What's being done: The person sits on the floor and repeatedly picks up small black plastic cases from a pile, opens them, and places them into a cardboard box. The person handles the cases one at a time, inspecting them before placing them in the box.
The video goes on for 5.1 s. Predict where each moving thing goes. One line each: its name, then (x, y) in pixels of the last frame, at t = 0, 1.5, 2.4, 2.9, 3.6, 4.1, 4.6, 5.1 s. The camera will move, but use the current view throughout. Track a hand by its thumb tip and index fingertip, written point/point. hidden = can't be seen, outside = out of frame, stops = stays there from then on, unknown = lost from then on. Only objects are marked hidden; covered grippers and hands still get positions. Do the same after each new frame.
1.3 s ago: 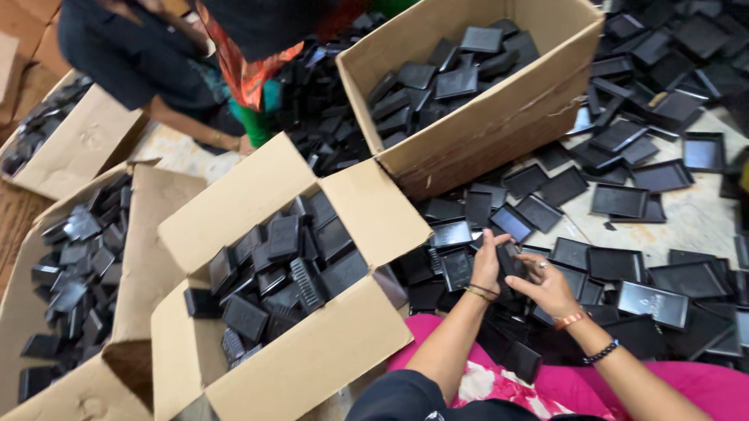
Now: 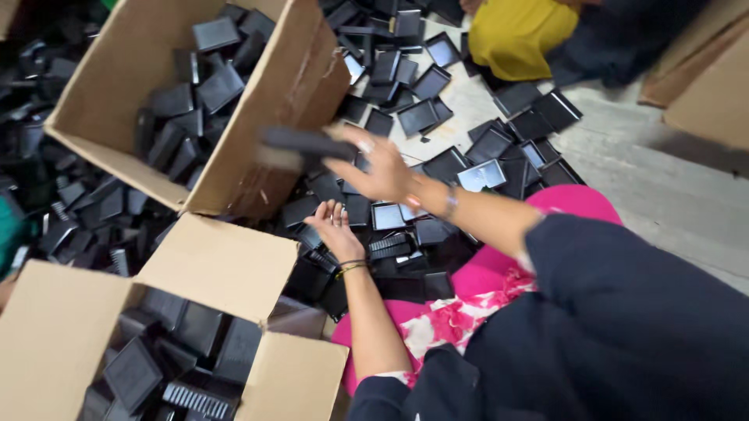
black plastic case half: hidden hidden (401, 238) (385, 224) (368, 220) (375, 216) hidden hidden
black plastic case lid: hidden hidden (398, 177) (382, 196) (369, 214) (374, 210) hidden hidden
left hand: (309, 213)/(330, 202) (376, 216)/(373, 213) (384, 207)/(388, 205) (345, 200)/(364, 194) (362, 207)/(350, 191) (344, 207)/(348, 208) (327, 228)/(349, 216) (351, 230)/(371, 221)

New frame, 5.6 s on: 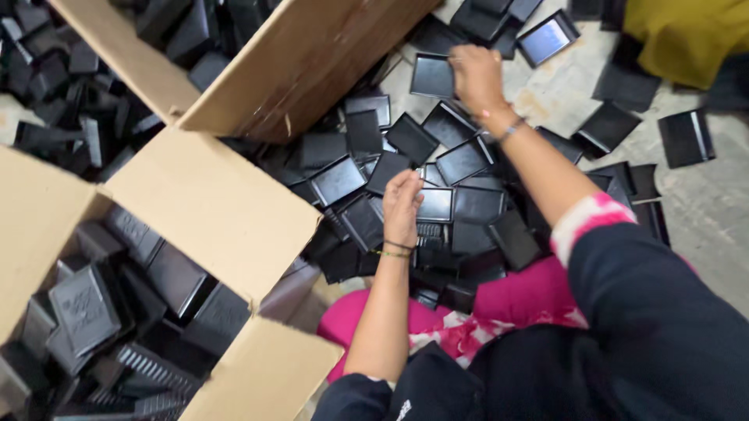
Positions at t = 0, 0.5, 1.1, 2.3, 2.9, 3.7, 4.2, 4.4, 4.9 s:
black plastic case half: (434, 76) (405, 194) (430, 206) (425, 215) (426, 215) (428, 177) (426, 185) (439, 167) (417, 133)
black plastic case lid: (606, 127) (606, 127) (606, 127) (606, 127) (535, 100) (458, 175) (431, 183) (444, 166) (423, 132)
left hand: (412, 177)/(408, 170) (369, 179)/(371, 171) (405, 172)/(414, 171) (392, 175)/(413, 173) (411, 172)/(422, 168) (420, 162)/(426, 149) (426, 162)/(428, 152) (420, 156)/(431, 151) (389, 164)/(399, 144)
right hand: (443, 63)/(442, 61) (367, 109)/(373, 80) (425, 105)/(433, 67) (531, 102)/(553, 82) (502, 125)/(547, 76) (454, 187)/(460, 144) (426, 204)/(433, 154) (439, 186)/(445, 157) (422, 146)/(435, 96)

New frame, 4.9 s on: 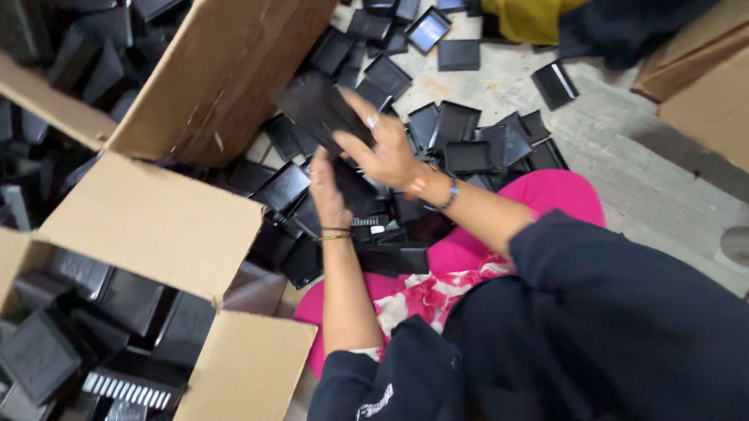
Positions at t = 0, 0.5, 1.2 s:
left hand: (322, 164)/(328, 146) (311, 165)/(336, 159) (327, 165)/(339, 163)
right hand: (342, 135)/(342, 92) (333, 130)/(323, 84) (457, 117)/(460, 97)

